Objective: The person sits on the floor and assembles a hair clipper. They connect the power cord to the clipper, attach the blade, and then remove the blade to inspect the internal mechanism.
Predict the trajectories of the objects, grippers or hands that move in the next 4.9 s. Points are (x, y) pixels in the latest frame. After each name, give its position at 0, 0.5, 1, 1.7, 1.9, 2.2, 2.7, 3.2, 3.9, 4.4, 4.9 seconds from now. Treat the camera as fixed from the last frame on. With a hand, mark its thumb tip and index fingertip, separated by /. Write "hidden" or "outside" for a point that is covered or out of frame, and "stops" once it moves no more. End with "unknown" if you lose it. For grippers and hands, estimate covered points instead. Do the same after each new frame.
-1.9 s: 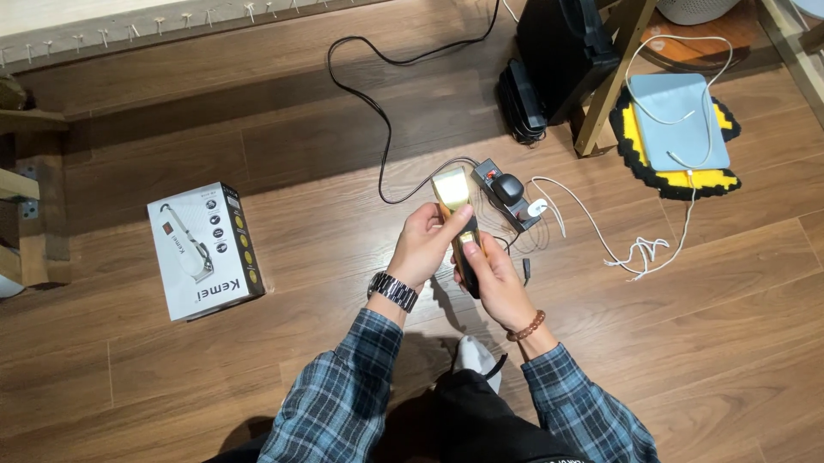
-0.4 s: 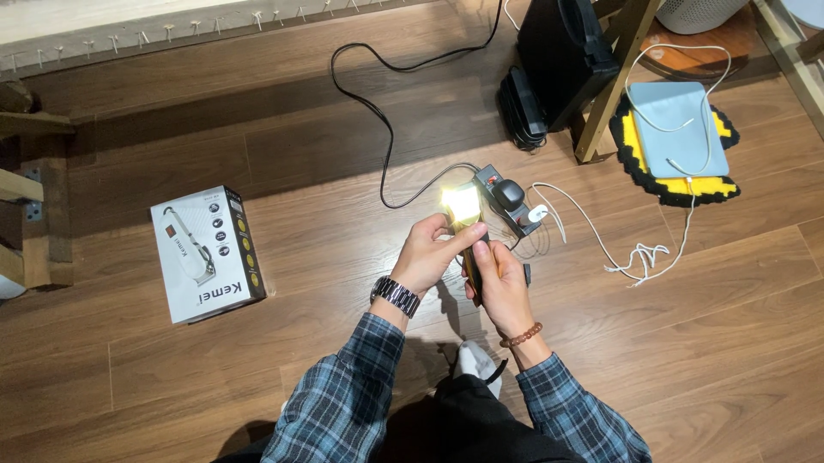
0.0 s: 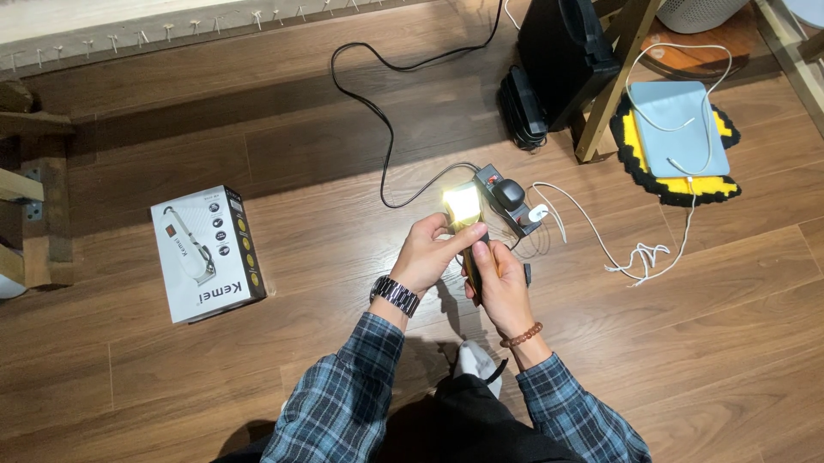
gold and black hair clipper: (471, 244) (475, 243) (473, 242) (471, 241) (471, 241) (471, 241) (471, 238) (470, 239) (461, 242) (458, 261) (455, 263)
clipper blade head: (460, 189) (465, 192) (461, 188) (459, 187) (459, 187) (458, 186) (460, 186) (461, 185) (473, 189) (463, 220) (458, 234)
left hand: (485, 230)/(470, 226) (490, 237)/(476, 224) (483, 230)/(471, 223) (483, 228)/(468, 223) (483, 227)/(467, 223) (482, 227)/(466, 224) (484, 225)/(470, 221) (483, 220)/(471, 221) (460, 223)/(466, 227) (454, 225)/(464, 247) (453, 239)/(454, 273)
right hand: (483, 245)/(472, 257) (484, 248)/(474, 256) (482, 246)/(472, 254) (483, 244)/(471, 253) (484, 243)/(471, 253) (484, 242)/(469, 253) (483, 241)/(471, 254) (480, 241)/(467, 247) (492, 227)/(483, 216) (472, 238)/(458, 238) (465, 244)/(453, 260)

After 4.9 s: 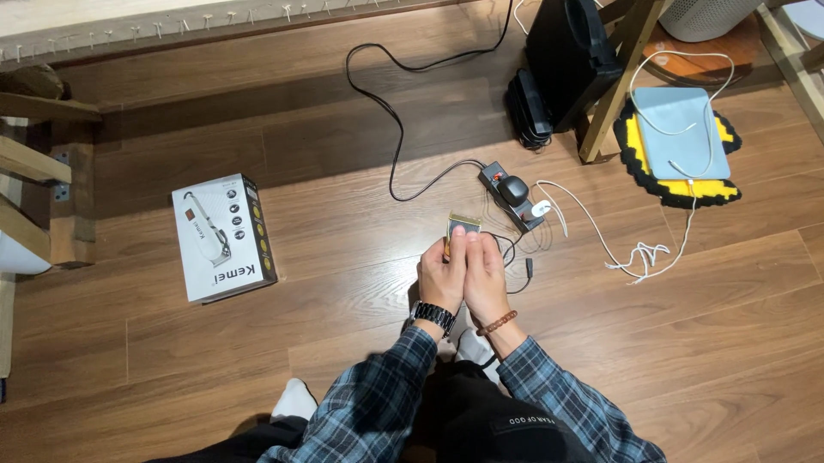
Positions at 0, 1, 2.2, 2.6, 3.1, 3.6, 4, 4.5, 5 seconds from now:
clipper blade head: (465, 226) (472, 228) (478, 224) (469, 220) (474, 222) (480, 225) stops
left hand: (460, 231)/(460, 265) (469, 232)/(467, 259) (469, 232)/(466, 258) (462, 216)/(466, 245) (458, 214)/(478, 242) (461, 216)/(480, 246) (476, 219)/(483, 250) (500, 238)/(493, 237) (497, 229)/(493, 238)
right hand: (471, 237)/(459, 252) (482, 225)/(470, 244) (483, 227)/(473, 245) (490, 231)/(472, 232) (496, 224)/(477, 234) (499, 223)/(482, 232) (508, 228)/(487, 226) (518, 222)/(496, 223) (520, 227)/(490, 217)

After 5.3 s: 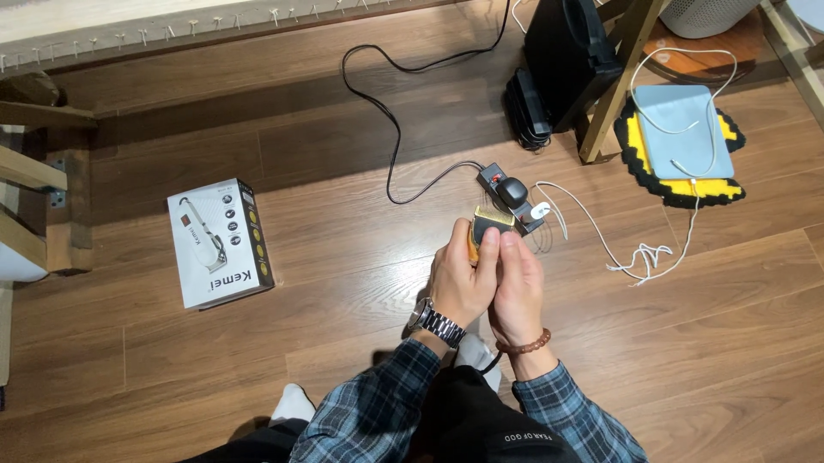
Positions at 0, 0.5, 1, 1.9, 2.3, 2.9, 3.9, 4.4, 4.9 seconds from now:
left hand: (495, 233)/(486, 245) (496, 245)/(491, 255) (484, 236)/(488, 239) (492, 250)/(491, 249) (484, 253)/(485, 252) (476, 240)/(483, 239) (474, 237)/(478, 242) (505, 249)/(493, 243) (503, 252)/(488, 241)
right hand: (509, 236)/(486, 229) (495, 237)/(478, 230) (496, 241)/(485, 219) (514, 229)/(497, 227) (510, 228)/(491, 230) (489, 239)/(485, 226) (489, 240)/(483, 224) (514, 238)/(519, 218) (521, 236)/(519, 223)

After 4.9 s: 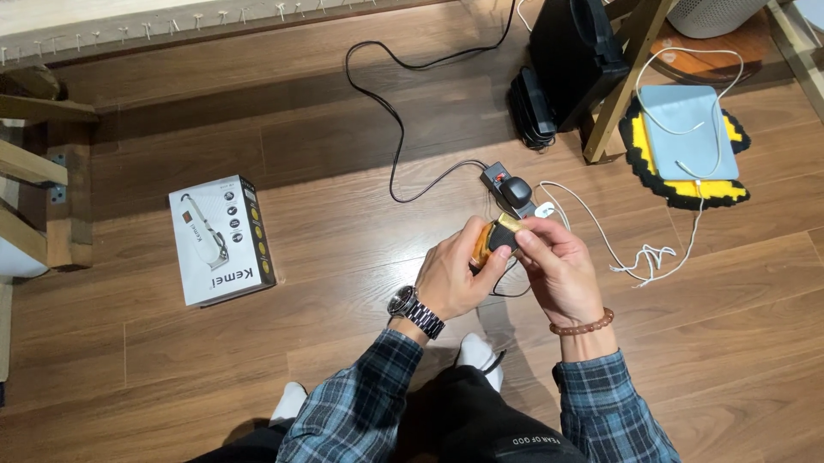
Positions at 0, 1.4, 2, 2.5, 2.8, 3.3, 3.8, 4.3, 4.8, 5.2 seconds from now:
gold and black hair clipper: (482, 252) (472, 248) (467, 242) (472, 241) (475, 244) (466, 243) (467, 253) (464, 254) (450, 254) (441, 253)
clipper blade head: (506, 234) (515, 235) (514, 246) (523, 244) (528, 249) (567, 221) (521, 234) (511, 234) (507, 233) (494, 236)
left hand: (508, 252)/(493, 241) (499, 258)/(500, 218) (505, 265)/(500, 220) (512, 268)/(508, 215) (508, 270)/(515, 219) (501, 268)/(493, 218) (492, 259)/(489, 218) (489, 258)/(483, 230) (480, 252)/(475, 222) (470, 245)/(466, 219)
right hand: (525, 236)/(524, 223) (503, 258)/(517, 215) (494, 275)/(519, 216) (502, 267)/(523, 218) (515, 278)/(529, 225) (562, 242)/(577, 195) (519, 261)/(534, 202) (506, 262)/(522, 202) (503, 264)/(518, 204) (491, 263)/(503, 206)

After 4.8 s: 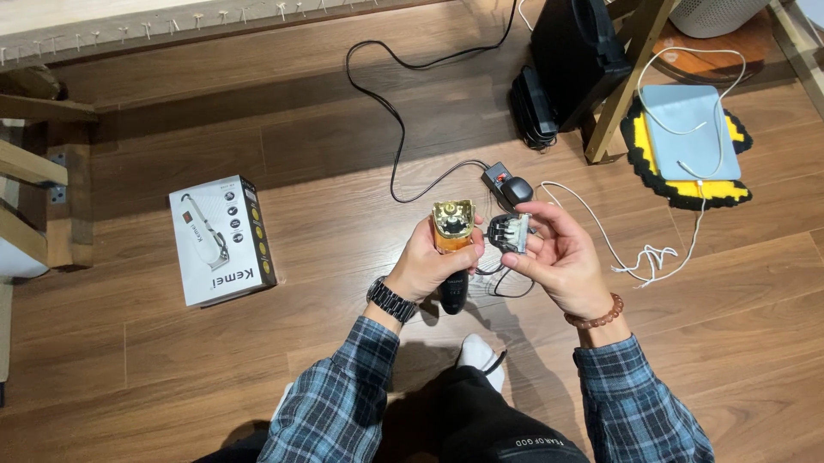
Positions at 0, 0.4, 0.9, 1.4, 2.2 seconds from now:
gold and black hair clipper: (452, 253) (443, 252) (431, 255) (414, 261) (392, 283)
clipper blade head: (509, 233) (496, 235) (475, 240) (455, 248) (443, 270)
left hand: (482, 251)/(477, 222) (472, 244)/(468, 218) (460, 240)/(453, 221) (437, 251)/(429, 231) (405, 279)/(386, 257)
right hand: (505, 263)/(520, 203) (493, 263)/(505, 206) (479, 268)/(493, 197) (448, 268)/(460, 200) (438, 284)/(440, 242)

